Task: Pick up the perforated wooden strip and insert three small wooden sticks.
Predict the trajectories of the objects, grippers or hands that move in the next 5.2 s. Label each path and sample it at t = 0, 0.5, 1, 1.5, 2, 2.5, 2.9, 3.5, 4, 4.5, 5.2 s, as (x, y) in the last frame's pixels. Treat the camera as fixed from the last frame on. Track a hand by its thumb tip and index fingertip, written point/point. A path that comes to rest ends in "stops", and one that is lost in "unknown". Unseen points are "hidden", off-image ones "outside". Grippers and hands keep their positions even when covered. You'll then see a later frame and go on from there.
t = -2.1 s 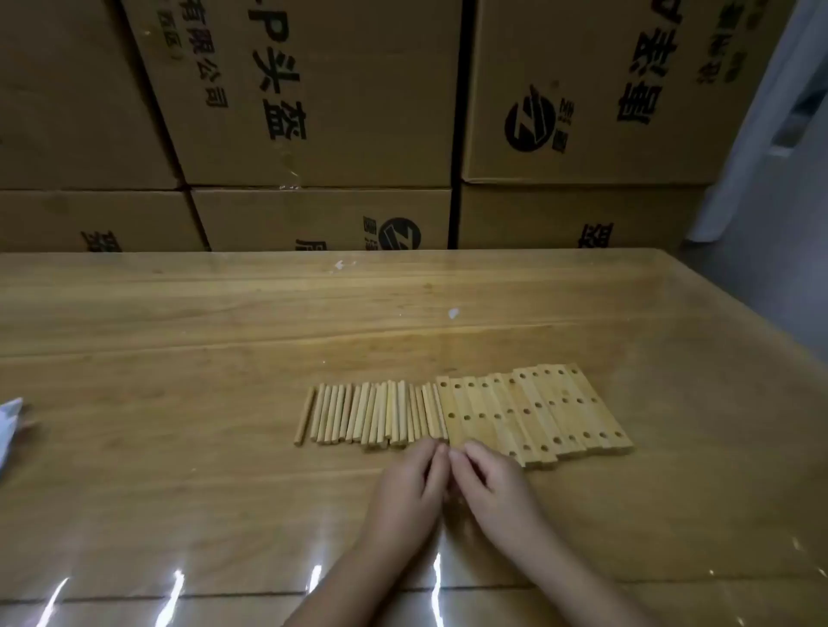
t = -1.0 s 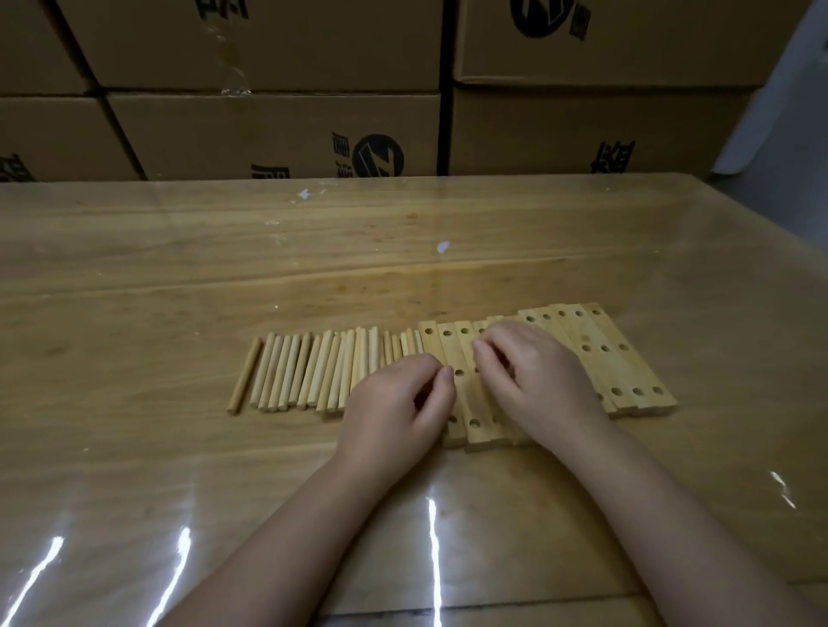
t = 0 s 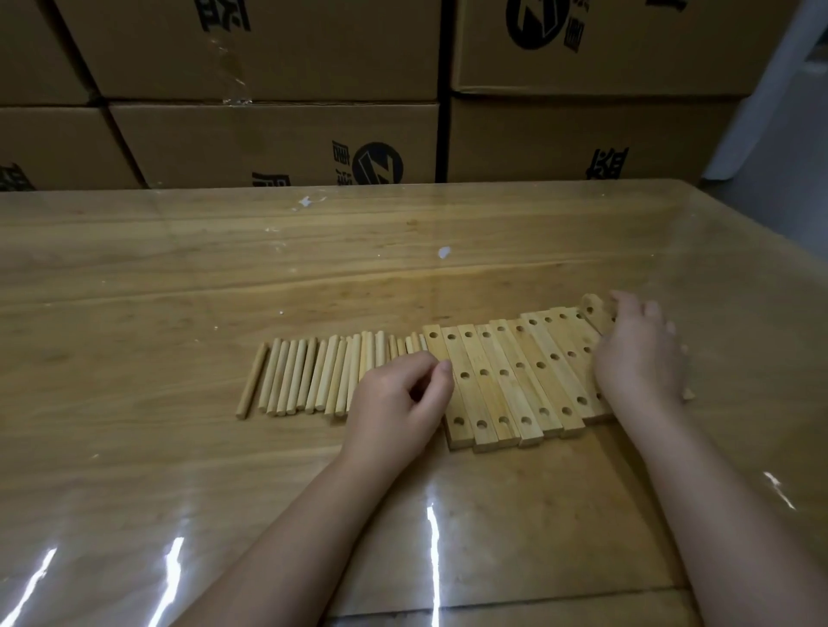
perforated wooden strip: (600, 318) (508, 330) (430, 320) (401, 311) (386, 303) (313, 308) (334, 325) (326, 320) (348, 313) (373, 315) (388, 318)
small wooden stick: hidden hidden hidden hidden hidden hidden hidden (426, 369) (447, 283) (444, 285) (460, 283)
left hand: (445, 363)/(439, 397) (446, 360)/(448, 363) (439, 342)/(427, 310) (398, 326)/(418, 311) (321, 294)/(377, 315) (301, 292)/(320, 285) (330, 302)/(355, 300) (328, 303)/(364, 292) (345, 300)/(367, 284) (387, 324)/(392, 280) (400, 335)/(403, 281)
right hand: (620, 335)/(620, 288) (503, 296)/(516, 262) (434, 300)/(438, 278) (419, 311)/(414, 283) (440, 310)/(445, 296) (391, 350)/(385, 342) (396, 411)/(406, 324) (414, 381)/(410, 352) (480, 301)/(467, 287) (472, 309)/(460, 291) (492, 299)/(483, 275)

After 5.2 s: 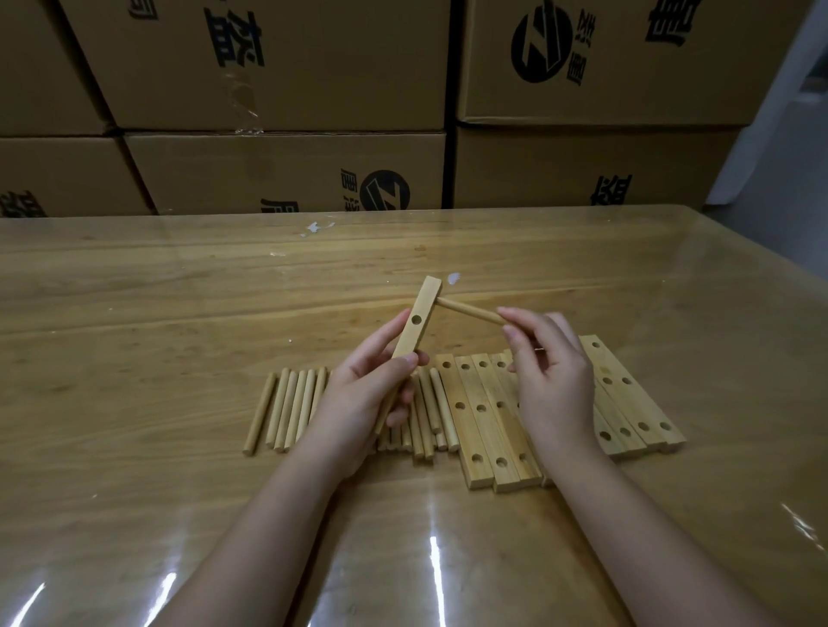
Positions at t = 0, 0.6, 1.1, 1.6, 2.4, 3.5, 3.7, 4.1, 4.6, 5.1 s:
perforated wooden strip: (406, 352) (399, 354) (398, 359) (402, 357) (411, 359) (404, 355) (378, 351) (385, 355) (373, 355) (373, 354)
small wooden stick: (476, 313) (470, 321) (469, 327) (473, 328) (473, 334) (474, 326) (436, 283) (443, 284) (383, 259) (385, 260)
small wooden stick: hidden hidden hidden hidden hidden hidden hidden hidden (432, 402) (463, 330)
left hand: (416, 368)/(418, 311) (407, 369)/(414, 314) (405, 372)/(412, 321) (408, 368)/(412, 318) (409, 360)/(424, 324) (406, 355)/(416, 319) (373, 337)/(383, 312) (379, 337)/(393, 319) (368, 336)/(388, 330) (369, 335)/(389, 326)
right hand: (510, 329)/(501, 306) (502, 334)/(490, 315) (502, 338)/(488, 325) (489, 334)/(481, 325) (487, 339)/(468, 340) (497, 321)/(483, 309) (482, 332)/(469, 336) (406, 445)/(401, 367) (412, 424)/(408, 365) (477, 350)/(466, 319)

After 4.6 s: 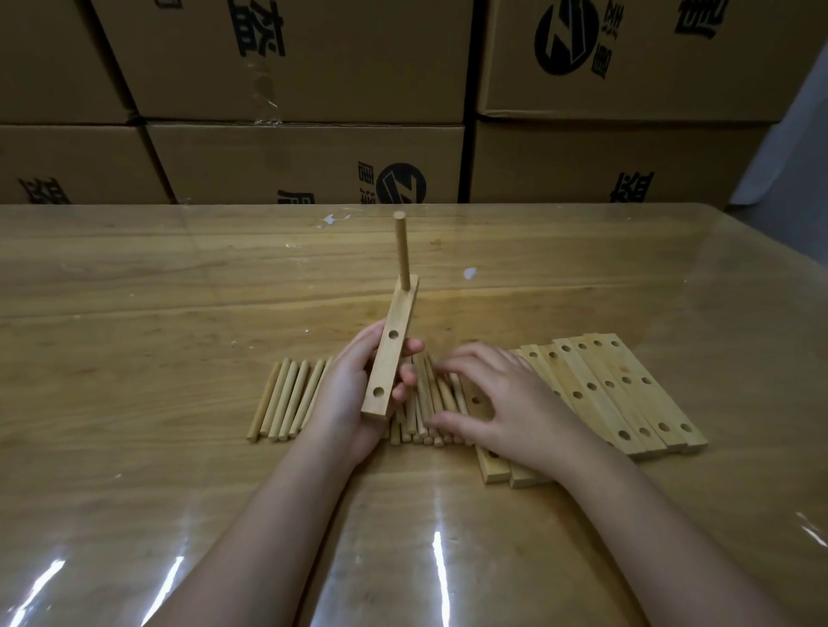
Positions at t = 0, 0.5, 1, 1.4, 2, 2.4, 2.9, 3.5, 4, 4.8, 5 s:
perforated wooden strip: (391, 346) (391, 345) (388, 346) (389, 346) (391, 346) (398, 341) (417, 340) (424, 342) (430, 346) (417, 339) (414, 338)
small wooden stick: (402, 251) (405, 252) (397, 249) (403, 251) (405, 251) (406, 248) (460, 257) (479, 267) (485, 279) (474, 272) (471, 274)
small wooden stick: (449, 394) (480, 324) (493, 332) (522, 333) (513, 332) (498, 336) (477, 341) (475, 339) (478, 341) (472, 330) (469, 329)
left hand: (386, 327)/(406, 322) (387, 326)/(407, 318) (385, 326)/(403, 319) (387, 325)/(405, 317) (388, 325)/(408, 317) (387, 325)/(413, 322) (415, 339)/(435, 327) (424, 341)/(439, 328) (427, 350)/(444, 333) (415, 340)/(433, 329) (413, 338)/(428, 331)
right hand: (429, 416)/(424, 358) (495, 345)/(484, 313) (472, 354)/(477, 342) (501, 336)/(489, 324) (501, 336)/(487, 330) (492, 340)/(483, 329) (477, 346)/(475, 333) (484, 341)/(476, 328) (482, 343)/(474, 332) (509, 324)/(499, 316) (508, 325)/(492, 333)

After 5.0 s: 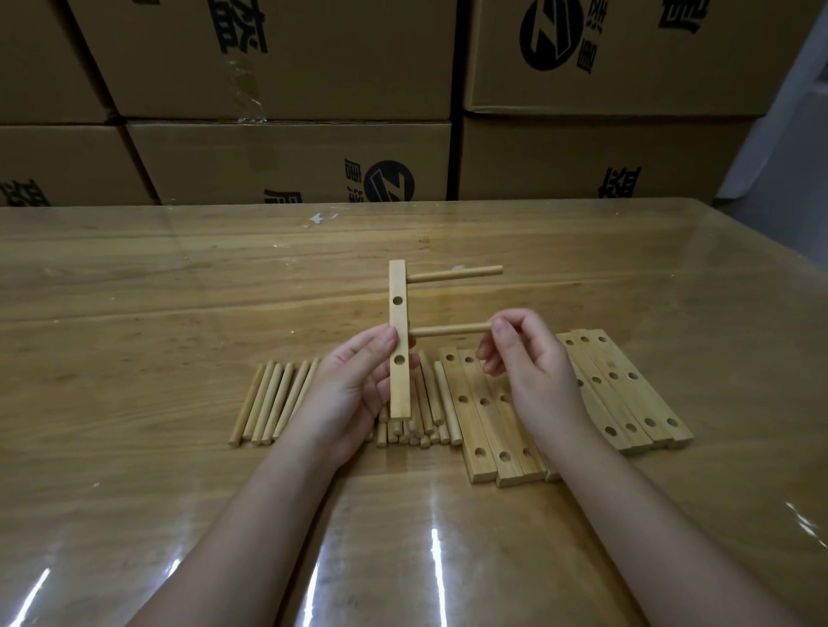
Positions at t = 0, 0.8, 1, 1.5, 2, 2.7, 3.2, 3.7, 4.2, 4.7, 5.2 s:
perforated wooden strip: (399, 339) (400, 340) (400, 340) (375, 327) (373, 328) (371, 327) (363, 320) (368, 322) (366, 315) (365, 311) (373, 302)
small wooden stick: (455, 273) (456, 276) (456, 276) (406, 241) (401, 240) (377, 236) (361, 227) (377, 235) (359, 224) (353, 222) (382, 206)
small wooden stick: (454, 328) (455, 330) (455, 332) (423, 291) (414, 286) (402, 279) (399, 278) (407, 279) (396, 267) (394, 263) (420, 265)
small wooden stick: hidden hidden hidden hidden (438, 400) (451, 347) (444, 337) (472, 322) (490, 312) (459, 353) (453, 346)
left hand: (397, 338)/(413, 331) (396, 339)/(412, 330) (397, 339)/(413, 328) (373, 325)/(393, 319) (366, 321)/(386, 317) (365, 325)/(387, 316) (365, 323)/(378, 313) (380, 335)/(386, 311) (374, 328)/(385, 305) (392, 344)/(370, 295) (399, 346)/(402, 313)
right hand: (493, 323)/(478, 331) (496, 318)/(481, 343) (498, 320)/(484, 350) (436, 372)/(435, 363) (406, 434)/(409, 407) (493, 328)/(473, 341) (485, 333)/(472, 329) (484, 332)/(486, 319) (495, 321)/(486, 308) (448, 357)/(443, 344) (452, 354)/(444, 340)

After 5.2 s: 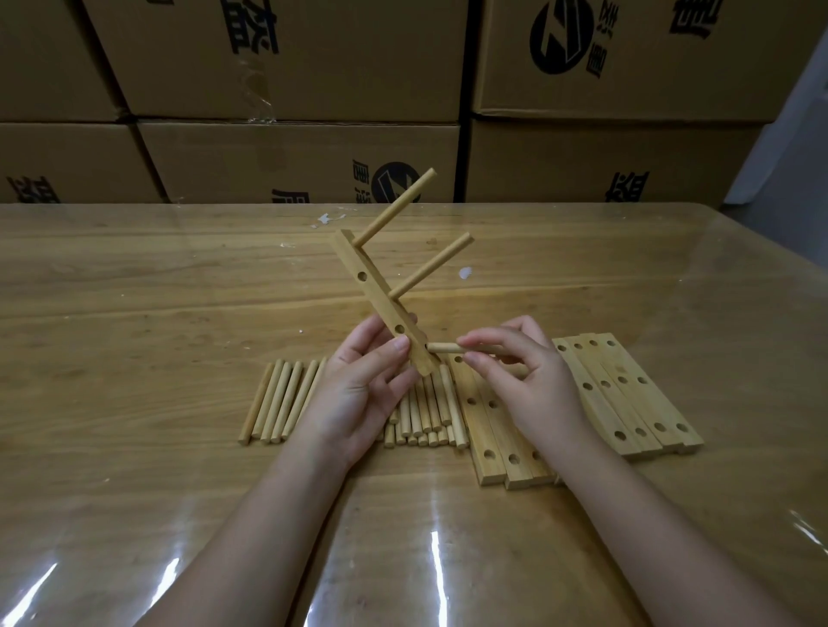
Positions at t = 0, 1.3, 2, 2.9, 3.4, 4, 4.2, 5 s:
perforated wooden strip: (384, 303) (410, 301) (390, 299) (393, 297) (395, 297) (399, 298) (400, 297) (393, 293)
small wooden stick: (395, 207) (458, 231) (431, 229) (445, 232) (448, 235) (452, 238) (454, 237) (436, 215)
small wooden stick: (431, 266) (465, 289) (443, 280) (450, 285) (451, 288) (455, 291) (455, 291) (450, 275)
left hand: (410, 347)/(412, 314) (410, 348)/(411, 313) (391, 334)/(394, 312) (394, 337)/(401, 309) (393, 334)/(398, 308) (396, 339)/(400, 311) stops
right hand: (462, 356)/(455, 341) (463, 356)/(449, 345) (507, 325)/(492, 335) (502, 331)/(488, 361) (500, 332)/(495, 370) (502, 332)/(500, 371) (501, 330)/(501, 370) (519, 317)/(488, 354)

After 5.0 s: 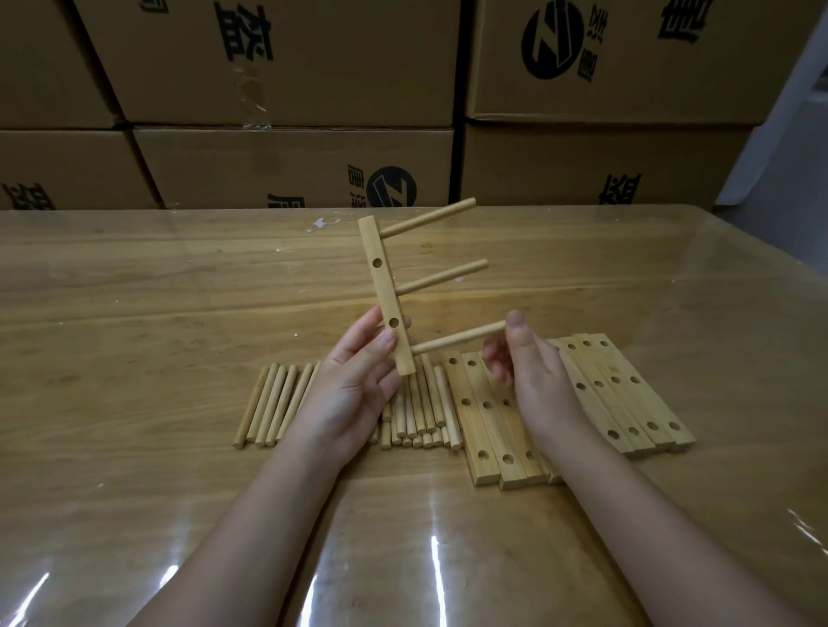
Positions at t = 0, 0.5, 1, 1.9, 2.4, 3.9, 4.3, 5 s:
perforated wooden strip: (387, 295) (375, 305) (406, 323) (401, 340) (397, 345) (404, 351) (409, 362) (424, 390)
small wooden stick: (428, 217) (378, 222) (353, 257) (335, 282) (325, 289) (333, 287) (333, 319) (349, 398)
small wooden stick: (442, 277) (416, 266) (412, 269) (396, 284) (388, 289) (400, 294) (397, 305) (387, 345)
small wooden stick: (459, 337) (458, 310) (471, 278) (458, 281) (450, 283) (463, 289) (459, 288) (436, 303)
left hand: (393, 341)/(393, 307) (400, 341)/(391, 310) (379, 318)/(390, 309) (331, 298)/(349, 287) (322, 303)/(346, 311) (336, 302)/(358, 303) (308, 292)/(346, 291) (313, 301)/(294, 350)
right hand: (511, 317)/(481, 355) (433, 365)/(430, 350) (476, 329)/(474, 325) (473, 335)/(473, 321) (470, 336)/(469, 317) (466, 335)/(464, 321) (473, 329)/(468, 318) (470, 332)/(450, 337)

